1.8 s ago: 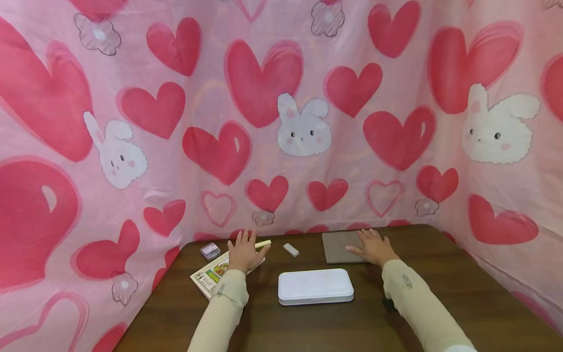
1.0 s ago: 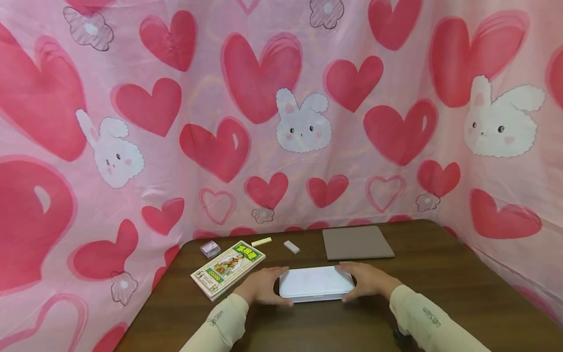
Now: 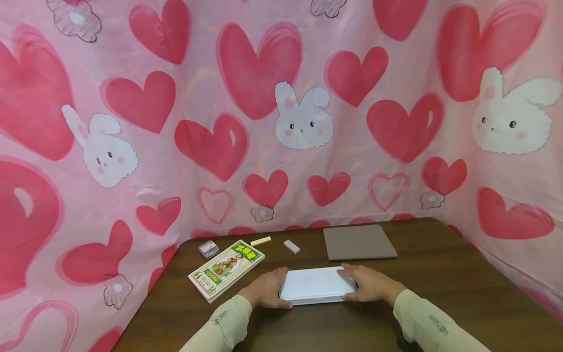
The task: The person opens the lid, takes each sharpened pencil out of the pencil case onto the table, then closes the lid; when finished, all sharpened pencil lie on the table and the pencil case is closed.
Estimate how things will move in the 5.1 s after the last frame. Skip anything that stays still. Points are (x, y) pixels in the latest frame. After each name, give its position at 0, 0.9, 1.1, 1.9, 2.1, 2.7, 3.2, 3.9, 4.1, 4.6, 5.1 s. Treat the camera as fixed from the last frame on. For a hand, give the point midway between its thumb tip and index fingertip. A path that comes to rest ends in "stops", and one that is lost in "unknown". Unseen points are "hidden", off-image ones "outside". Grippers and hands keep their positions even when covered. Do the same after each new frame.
white pencil case: (318, 286) (318, 285) (318, 284) (317, 278) (316, 275) (316, 273) (315, 273) (314, 272) (314, 272) (315, 271) (315, 267)
right hand: (341, 289) (341, 285) (341, 282) (336, 249) (336, 241) (339, 238) (345, 264) (343, 282) (342, 283) (343, 282) (343, 276)

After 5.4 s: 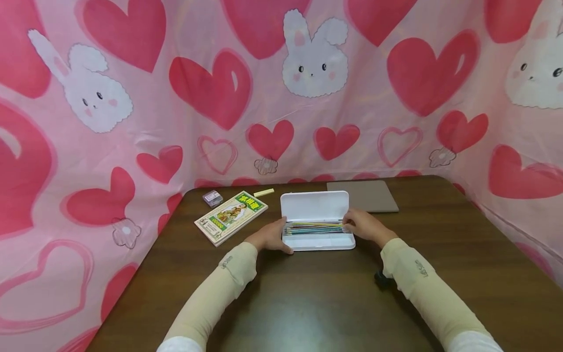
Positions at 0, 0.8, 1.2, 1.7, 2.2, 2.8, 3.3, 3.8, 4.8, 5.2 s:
yellow pencil: (318, 226) (355, 222) (375, 221) (381, 224) (382, 223) (382, 223) (400, 219) stops
right hand: (346, 229) (385, 224) (406, 225) (411, 227) (409, 227) (404, 224) (372, 223) (343, 232) stops

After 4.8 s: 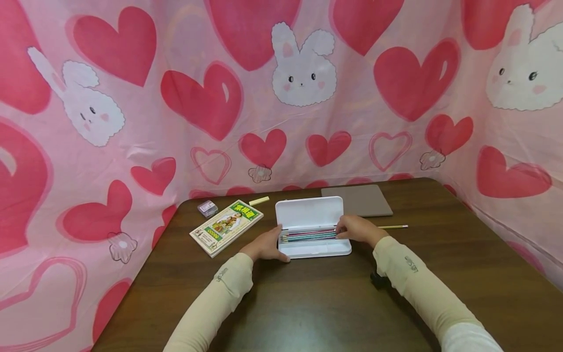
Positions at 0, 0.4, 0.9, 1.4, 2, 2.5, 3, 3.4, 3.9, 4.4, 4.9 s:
dark striped pencil: hidden (312, 231) (312, 232) (312, 231) (327, 229) (347, 228) (366, 227) (376, 228) stops
right hand: (338, 240) (337, 240) (337, 241) (338, 238) (354, 231) (376, 230) (395, 229) (406, 230) (408, 235) (407, 235) (403, 232)

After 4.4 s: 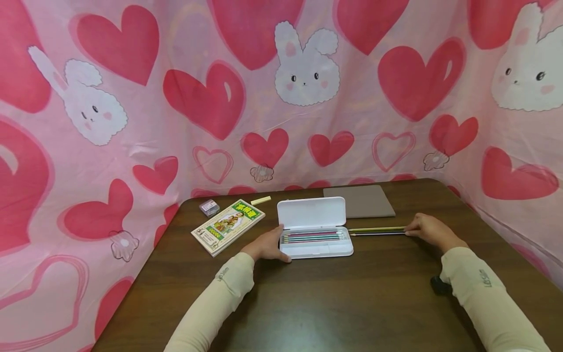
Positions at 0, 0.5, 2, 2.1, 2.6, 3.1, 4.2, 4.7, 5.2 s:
dark striped pencil: (380, 233) (380, 233) (403, 232) stops
teal pencil: hidden hidden (315, 235) (315, 235) (315, 235) (314, 236) (315, 234) (319, 231) (330, 230)
right hand: (409, 236) (406, 233) (346, 232) (343, 234) (342, 238) (343, 239) (343, 240) (346, 234) (356, 233)

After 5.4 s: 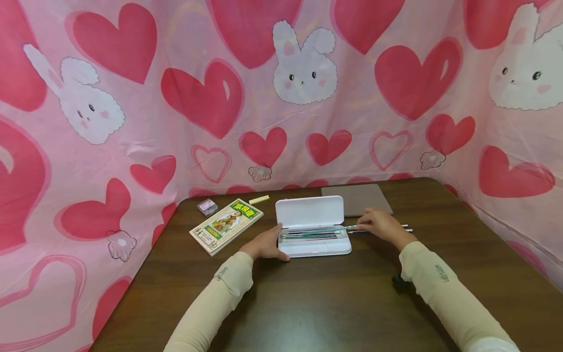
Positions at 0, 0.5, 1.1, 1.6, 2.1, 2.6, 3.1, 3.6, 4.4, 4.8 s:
teal pencil: (333, 228) (348, 227) (365, 229) (378, 230) (387, 234) (386, 238) (384, 238) (384, 239) (389, 241) (389, 241)
right hand: (359, 231) (372, 230) (392, 232) (408, 233) (423, 238) (423, 241) (418, 241) (417, 244) (387, 231) (366, 231)

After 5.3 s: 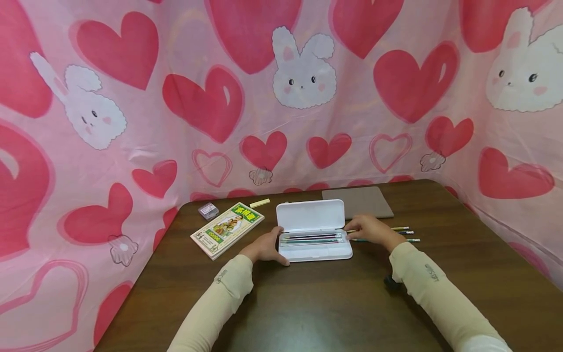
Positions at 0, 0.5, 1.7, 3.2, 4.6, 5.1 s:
teal pencil: (313, 241) (313, 241) (313, 239) (354, 237) (390, 245) (387, 246)
right hand: (347, 238) (342, 242) (343, 243) (384, 239) (429, 248) (424, 250)

